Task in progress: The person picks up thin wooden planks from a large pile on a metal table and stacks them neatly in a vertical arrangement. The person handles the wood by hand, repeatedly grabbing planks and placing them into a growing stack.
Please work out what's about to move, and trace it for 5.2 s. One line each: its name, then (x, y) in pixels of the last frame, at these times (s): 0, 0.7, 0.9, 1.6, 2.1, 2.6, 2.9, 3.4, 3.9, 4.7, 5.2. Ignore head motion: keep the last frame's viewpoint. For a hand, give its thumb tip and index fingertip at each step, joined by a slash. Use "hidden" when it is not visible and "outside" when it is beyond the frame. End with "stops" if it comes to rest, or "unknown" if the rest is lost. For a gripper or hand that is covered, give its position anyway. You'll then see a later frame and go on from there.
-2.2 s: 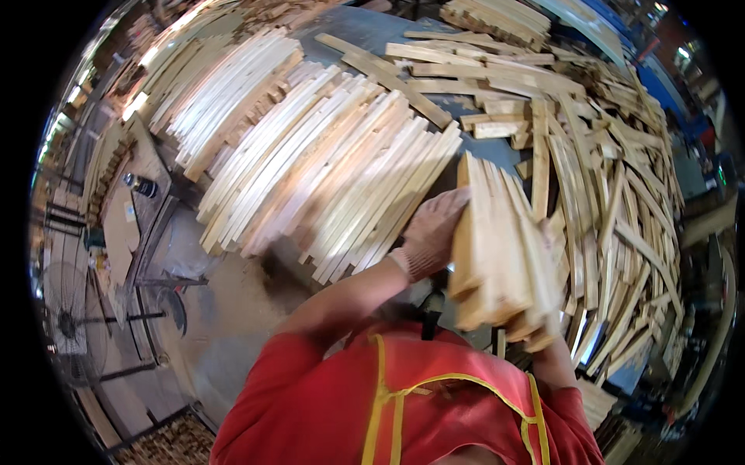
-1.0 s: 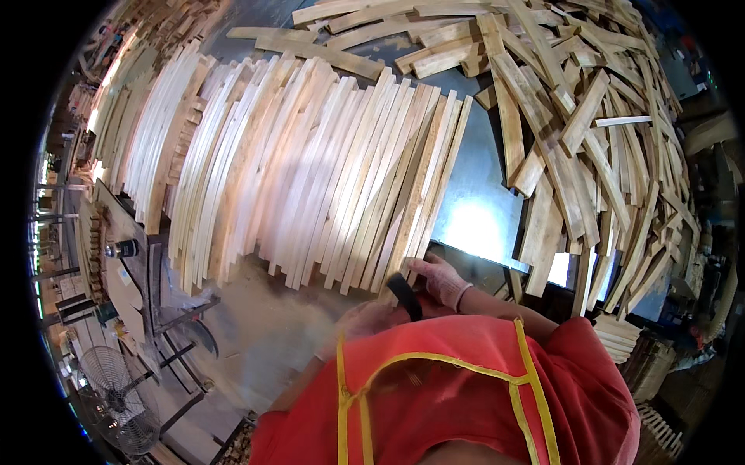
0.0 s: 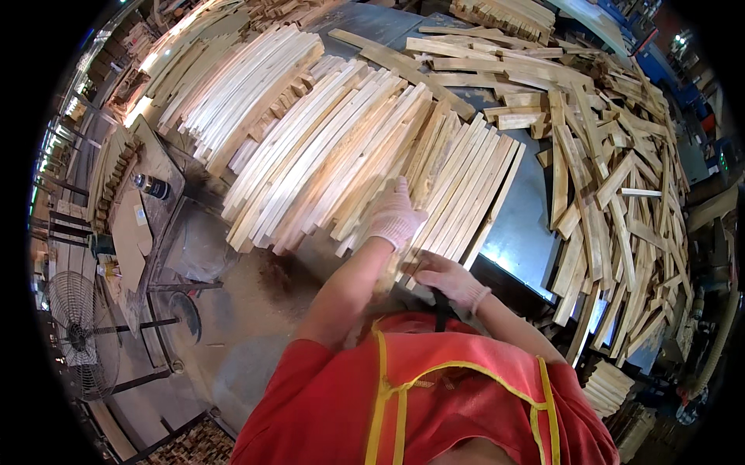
large bundle of pale wooden planks: (468, 198) (455, 201) (450, 196) (431, 185) (442, 200) (442, 200) (442, 200) (431, 206) (464, 212) (458, 146) (259, 75)
small bunch of wooden planks: (421, 174) (406, 155) (388, 152) (343, 67) (380, 51) (403, 30) (402, 38) stops
left hand: (422, 213)/(395, 176) (401, 212)/(377, 173) (384, 240)/(351, 205) (321, 152)/(310, 137) (383, 58)/(377, 61) (410, 48)/(401, 37) (420, 139)/(436, 119) (340, 264)/(347, 280) (401, 282)/(391, 285) (413, 205)/(388, 161) (232, 99)/(231, 98)
right hand: (419, 275)/(415, 257) (455, 252)/(473, 234) (472, 253)/(478, 235) (466, 242)/(482, 233) (461, 243)/(496, 249) (455, 253)/(495, 258) (457, 244)/(492, 247) (466, 240)/(480, 228) (501, 218)/(503, 214) (504, 188)/(507, 192) (303, 46)/(304, 36)

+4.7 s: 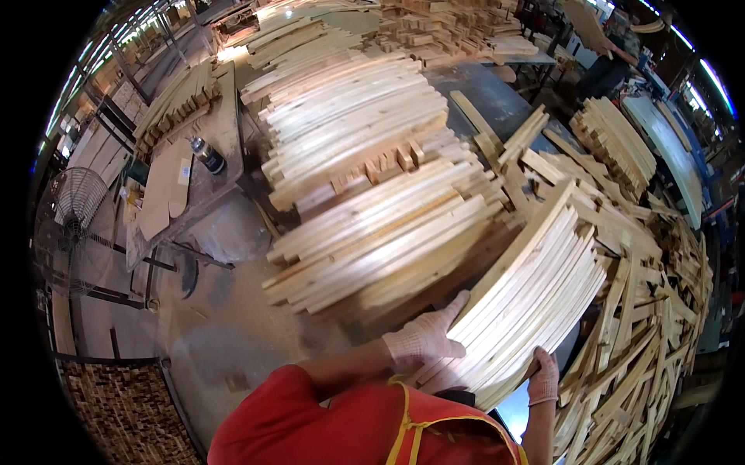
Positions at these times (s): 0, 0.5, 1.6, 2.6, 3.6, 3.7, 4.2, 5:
large bundle of pale wooden planks: (524, 296) (370, 115) (387, 113) stops
dark weathered wooden plank: hidden hidden (606, 375) (483, 300) (494, 280) (498, 295) (498, 295) hidden
thin wooden plank: hidden hidden (608, 342) (531, 356) (525, 327) (521, 318) (430, 236) hidden
thin wooden plank: hidden hidden hidden hidden hidden hidden (620, 347) (518, 327)
left hand: (461, 350)/(458, 290) (332, 133)/(331, 124) (497, 391)/(520, 369) (468, 290)/(481, 296) (472, 310)/(489, 282) (479, 316)/(498, 291) (377, 280)/(382, 248) (478, 350)/(477, 326)
right hand: (540, 349)/(540, 351) (433, 113)/(437, 97) (598, 364)/(617, 368) (517, 353)/(519, 350) (519, 336)/(522, 326) (514, 339)/(515, 328) (607, 372)/(625, 366) (497, 348)/(513, 335)

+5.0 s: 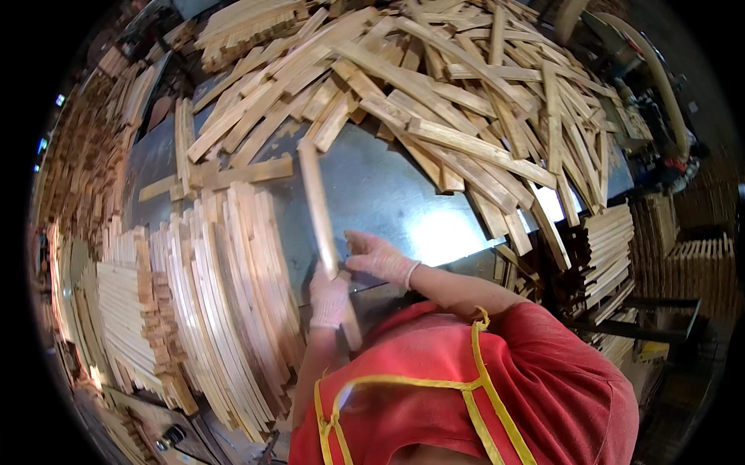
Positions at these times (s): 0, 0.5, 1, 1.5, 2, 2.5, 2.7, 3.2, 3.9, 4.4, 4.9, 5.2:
thin wooden plank: (326, 238) (283, 263) (283, 263) (283, 263) hidden hidden hidden hidden hidden hidden hidden hidden
pair of wooden planks: (480, 151) (442, 138) (446, 152) (423, 184) (297, 249) (297, 242) (297, 242) (297, 242) hidden hidden hidden hidden
thin wooden plank: hidden hidden hidden hidden (391, 91) (391, 91) (394, 91) (379, 204) (261, 271) hidden hidden hidden
thin wooden plank: hidden hidden hidden hidden hidden hidden hidden (513, 198) (511, 202) (413, 209) (315, 241) (311, 238)
long tan wooden plank: hidden (445, 91) (445, 91) (445, 91) (445, 91) (445, 91) (445, 91) (445, 91) (445, 91) (445, 91) (445, 91) (420, 103)
left hand: (351, 275)/(331, 262) (303, 311)/(276, 290) (307, 309)/(278, 289) (315, 300)/(284, 275) (314, 283)/(291, 259) (311, 289)/(287, 267) (313, 288)/(288, 264) (318, 275)/(293, 255) (277, 309)/(252, 292) (336, 296)/(310, 275) (338, 287)/(324, 261) (329, 284)/(322, 260)
right hand: (353, 257)/(354, 227) (482, 169)/(482, 149) (483, 189)/(482, 161) (432, 219)/(435, 207) (394, 230)/(385, 207) (394, 91)/(409, 69) (375, 109)/(389, 79) (405, 226)/(402, 214) (507, 215)/(497, 177) (404, 208)/(402, 190) (372, 132)/(372, 112) (432, 116)/(416, 89)

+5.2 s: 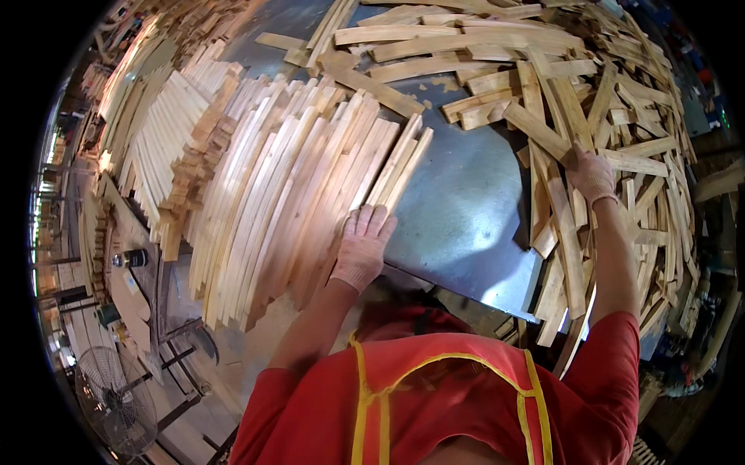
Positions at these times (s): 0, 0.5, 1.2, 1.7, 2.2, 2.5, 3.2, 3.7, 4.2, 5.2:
long tan wooden plank: (570, 157) (415, 224) (410, 206) (401, 208) hidden hidden hidden hidden hidden hidden
thin wooden plank: hidden hidden (555, 219) (442, 228) (410, 206) (411, 204) hidden hidden hidden hidden
yellowish wooden plank: hidden hidden (588, 157) (588, 157) (587, 152) (543, 210) (330, 177) hidden hidden hidden
knotty wooden plank: hidden hidden hidden hidden hidden hidden hidden (605, 216) (588, 284) (418, 220)
left hand: (382, 242)/(393, 217) (292, 244)/(279, 220) (389, 265)/(390, 231) (393, 251)/(387, 219) (392, 256)/(394, 221) (399, 255)/(396, 219) (309, 246)/(296, 220) (374, 260)/(363, 219) (377, 258)/(373, 221) (406, 262)/(401, 224)
right hand: (572, 176)/(577, 143) (413, 225)/(420, 219) (546, 218)/(567, 198) (443, 213)/(450, 212) (579, 193)/(596, 187) (539, 206)/(534, 201) (466, 254)/(473, 230) (603, 261)/(623, 252) (582, 314)/(602, 295) (466, 222)/(469, 207)

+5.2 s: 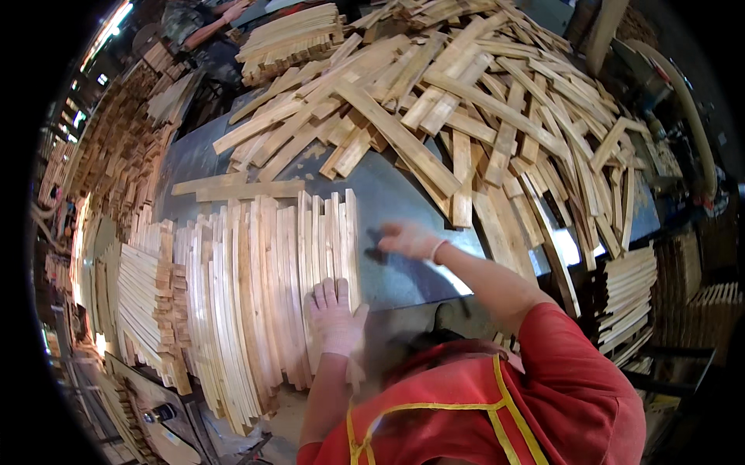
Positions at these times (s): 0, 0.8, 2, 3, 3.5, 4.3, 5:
thin wooden plank: hidden (430, 115) (359, 255) hidden hidden hidden hidden
thin wooden plank: hidden hidden (511, 126) (363, 262) (369, 252) hidden hidden
thin wooden plank: hidden hidden (472, 133) (472, 133) (407, 171) (366, 277) (376, 243)
left hand: (364, 307)/(340, 279) (369, 302)/(348, 277) (370, 297)/(348, 268) (372, 297)/(353, 268) (379, 298)/(359, 269) (370, 292)/(345, 265) (394, 289)/(373, 262)
right hand: (384, 245)/(384, 233) (465, 202)/(474, 156) (516, 151)/(530, 131) (398, 314)/(391, 305) (432, 209)/(443, 203) (380, 317)/(376, 304) (435, 176)/(428, 142)

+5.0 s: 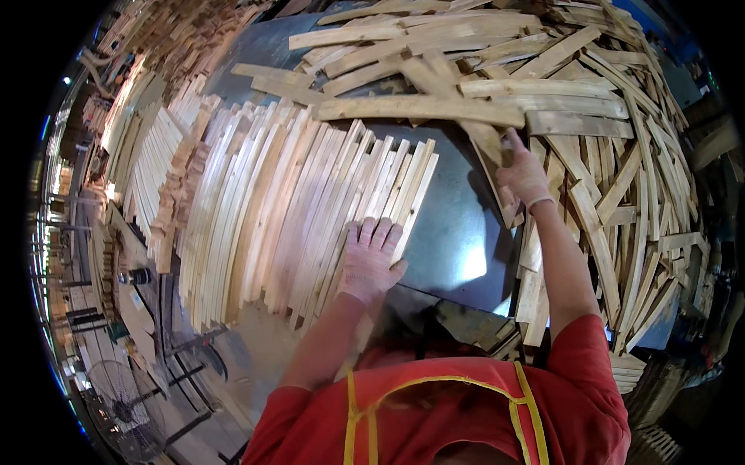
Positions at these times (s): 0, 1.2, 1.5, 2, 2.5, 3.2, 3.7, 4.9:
yellowish wooden plank: (419, 109) (413, 165) (412, 231) hidden hidden hidden hidden hidden
pair of wooden planks: (471, 134) (471, 134) (474, 137) (435, 269) (412, 259) (412, 259) (412, 259) hidden
brown wooden plank: hidden hidden hidden hidden (561, 136) (561, 136) (423, 114) (538, 230)
left hand: (405, 263)/(397, 228) (403, 288)/(396, 252) (403, 286)/(398, 251) (402, 281)/(391, 248) (351, 345)/(360, 348) (353, 309)/(345, 276) (248, 253)/(224, 230) (402, 324)/(404, 312)
right hand: (502, 172)/(511, 133) (429, 211)/(442, 180) (492, 195)/(506, 158) (430, 310)/(442, 276) (435, 279)/(449, 252) (417, 291)/(393, 249) (441, 159)/(450, 130) (511, 289)/(522, 271)

